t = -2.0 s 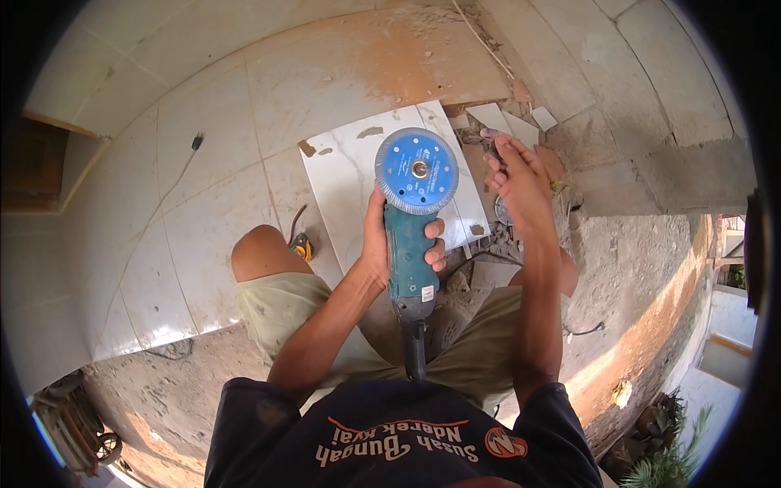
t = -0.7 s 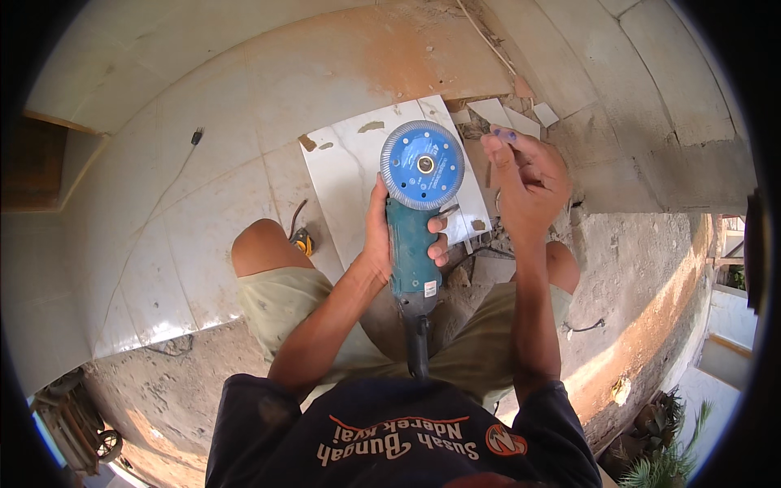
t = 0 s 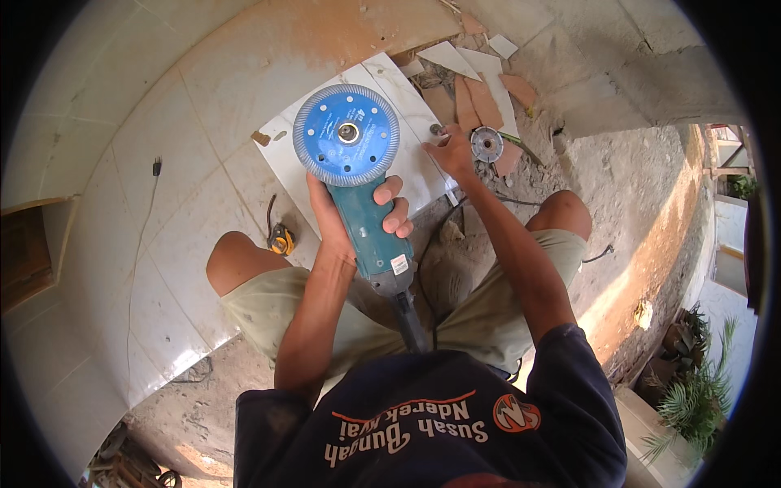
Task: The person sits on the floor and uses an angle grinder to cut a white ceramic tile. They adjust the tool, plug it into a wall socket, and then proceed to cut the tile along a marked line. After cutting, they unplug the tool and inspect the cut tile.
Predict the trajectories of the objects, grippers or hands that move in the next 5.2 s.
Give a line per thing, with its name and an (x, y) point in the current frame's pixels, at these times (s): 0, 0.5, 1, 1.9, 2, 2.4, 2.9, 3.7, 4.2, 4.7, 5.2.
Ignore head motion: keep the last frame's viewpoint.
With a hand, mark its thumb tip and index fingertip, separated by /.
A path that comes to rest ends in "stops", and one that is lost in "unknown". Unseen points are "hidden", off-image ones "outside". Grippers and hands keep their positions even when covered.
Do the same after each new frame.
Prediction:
blue cutting disc: (347, 134) (359, 134) (363, 140) (366, 138) (361, 139) (367, 136) stops
metal lock nut: (437, 131) (434, 126) (427, 115) (451, 92) (446, 95) (448, 82) (412, 95) (378, 133) stops
left hand: (305, 164)/(387, 162) (316, 160)/(387, 154) (321, 163)/(391, 161) (327, 161)/(395, 160) (323, 163)/(391, 160) (329, 160)/(398, 157) stops
right hand: (424, 145)/(439, 133) (440, 114)/(449, 114) (373, 121)/(376, 130) (440, 103)/(427, 90) (442, 103)/(426, 91) (450, 63)/(427, 88) (411, 118)/(403, 75) (382, 149)/(371, 117) (381, 147)/(377, 115) (378, 151)/(369, 114) (380, 154)/(370, 115)

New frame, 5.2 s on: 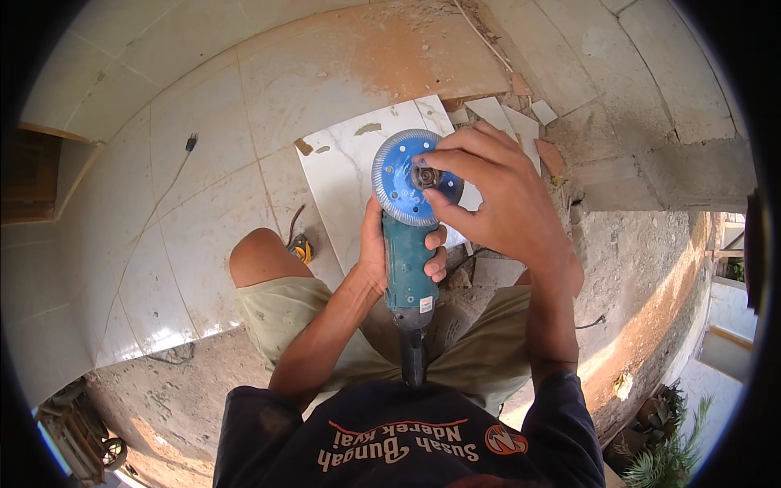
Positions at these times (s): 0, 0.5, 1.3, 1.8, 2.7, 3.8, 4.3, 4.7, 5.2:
blue cutting disc: (417, 177) (418, 177) (416, 177) (419, 179) (416, 180) (413, 179) (413, 179) (416, 178) (444, 174)
left hand: (374, 185)/(435, 205) (374, 186)/(435, 206) (369, 187)/(433, 205) (373, 187)/(441, 206) (371, 191)/(438, 210) (367, 190)/(436, 207) (366, 188)/(433, 203) (367, 187)/(431, 202) (367, 190)/(429, 188)
right hand: (433, 200)/(433, 163) (438, 197)/(436, 155) (428, 216)/(457, 171) (477, 178)/(457, 160) (482, 166)/(459, 156) (461, 172)/(444, 167) (428, 200)/(430, 170) (421, 198)/(433, 160) (426, 219)/(420, 117)

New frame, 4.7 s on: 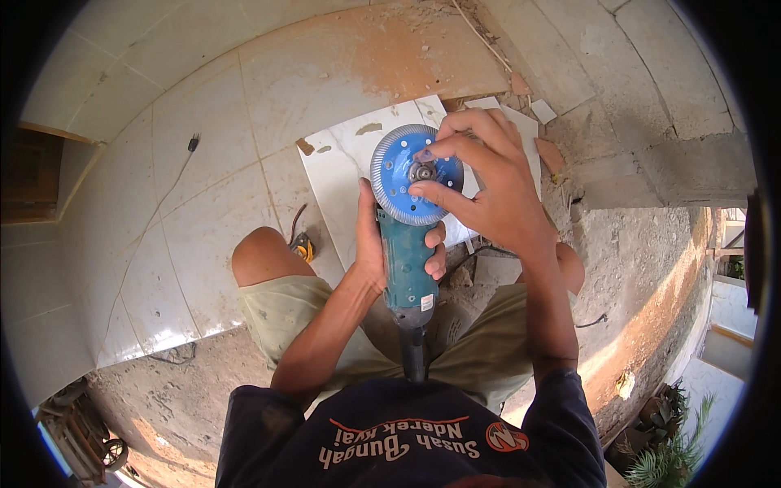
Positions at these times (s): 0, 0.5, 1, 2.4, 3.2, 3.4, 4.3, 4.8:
teal angle grinder: (409, 255) (404, 248) (404, 260) (410, 261) (467, 267) (479, 270) (523, 286) (492, 353)
blue cutting disc: (417, 174) (422, 170) (406, 179) (384, 175) (513, 158) (529, 183) (572, 225) (543, 291)
left hand: (369, 184)/(432, 198) (369, 186)/(430, 184) (380, 200)/(440, 200) (404, 234)/(437, 207) (426, 280)/(443, 234) (436, 293)/(451, 242) (477, 325)/(452, 249) (464, 394)/(471, 319)
right hand: (422, 193)/(433, 156) (427, 213)/(420, 113) (465, 158)/(420, 109) (481, 188)/(429, 163) (537, 227)/(456, 171) (536, 233)/(476, 195) (567, 251)/(497, 225) (577, 304)/(524, 285)

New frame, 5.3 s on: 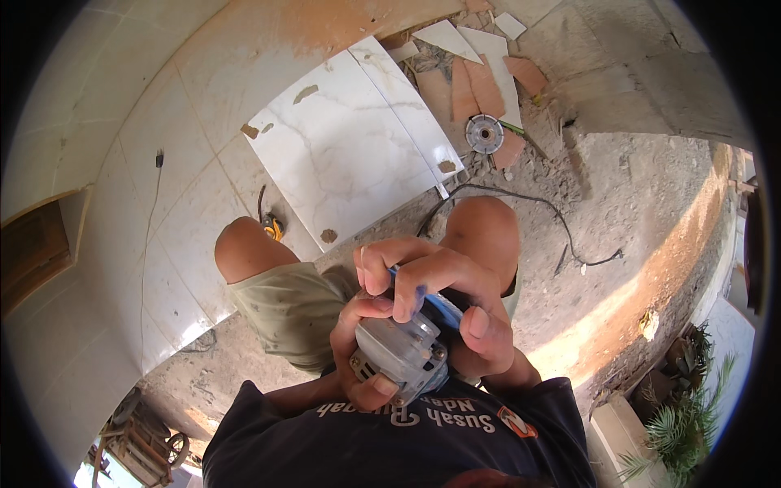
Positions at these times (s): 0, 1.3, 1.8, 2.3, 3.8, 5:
teal angle grinder: (402, 354) (282, 189) (320, 118) (334, 118) stops
blue cutting disc: (436, 301) (278, 116) (298, 86) stops
metal lock nut: hidden (275, 115) (290, 86) (296, 88) (296, 88) hidden
left hand: (388, 388)/(386, 304) (222, 145)/(267, 135) (195, 154)/(207, 149) (226, 143)/(229, 142) unknown
right hand: (476, 325)/(387, 304) (301, 209)/(321, 171) (341, 135)/(360, 106) (407, 106)/(430, 98) unknown

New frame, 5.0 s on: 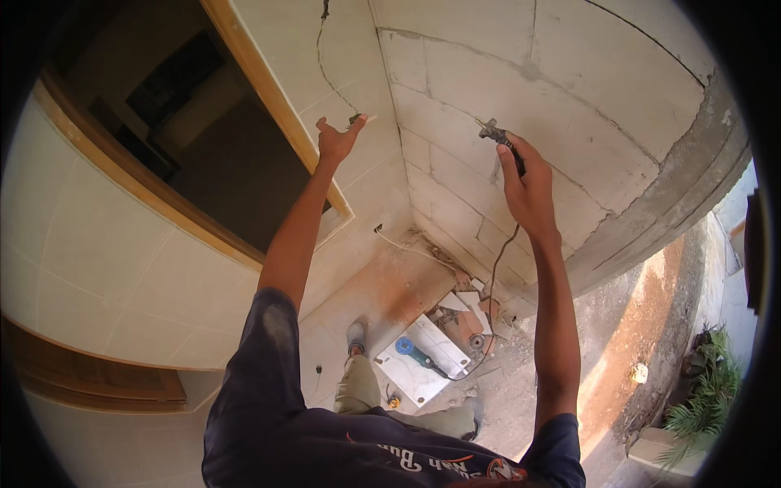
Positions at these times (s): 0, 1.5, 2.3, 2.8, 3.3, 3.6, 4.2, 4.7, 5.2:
black power cord with plug: (510, 238) (422, 168) (438, 348) stops
white hanging power socket: (360, 121) (410, 138) (388, 133) (388, 133) hidden hidden hidden hidden hidden
left hand: (370, 119)/(327, 123) (403, 121)/(420, 132) (371, 156)/(364, 169) (386, 408)/(369, 398) (441, 487)/outside outside (445, 389)/(436, 379) (449, 382)/(446, 376) (443, 379)/(442, 377)
right hand: (501, 151)/(504, 144) (416, 151)/(423, 150) (487, 280)/(505, 267) outside (508, 457)/(514, 458) (512, 455)/(513, 452) (438, 335)/(448, 323) (436, 335)/(442, 332) (432, 332)/(437, 329)

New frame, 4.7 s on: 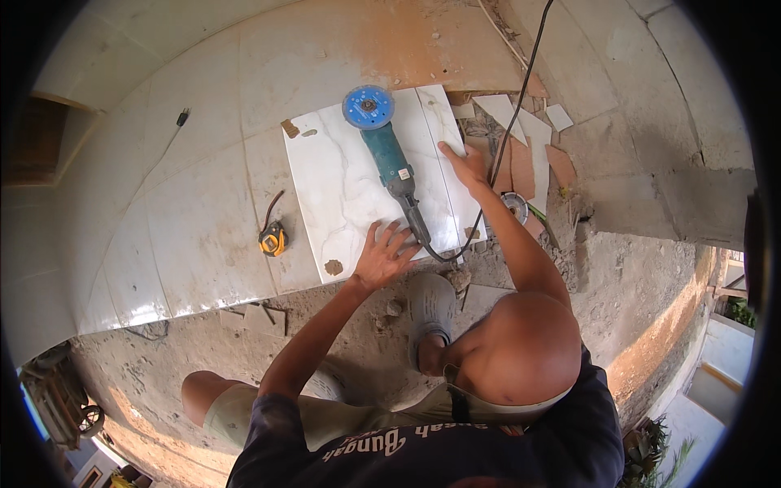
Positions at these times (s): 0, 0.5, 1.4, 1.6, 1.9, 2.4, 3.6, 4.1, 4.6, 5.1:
white marbled ceramic tile: (381, 181) (379, 168) (387, 131) (375, 135) (373, 142) (375, 141) (395, 173) (391, 159) (387, 174) (390, 173)
left hand: (414, 261)/(416, 245) (407, 247)/(408, 240) (339, 121)/(333, 107) (314, 80)/(308, 63) (324, 79)/(318, 65) (323, 80)/(317, 68) (338, 112)/(338, 97) (317, 133)/(308, 126) (389, 264)/(386, 271) (387, 263)/(383, 270)
right hand: (440, 146)/(449, 153) (435, 135)/(443, 142) (444, 236)/(453, 210) (442, 255)/(448, 229) (439, 257)/(446, 242) (439, 256)/(450, 245) (442, 252)/(458, 224) (475, 224)/(452, 190) (435, 112)/(434, 119) (443, 119)/(431, 127)

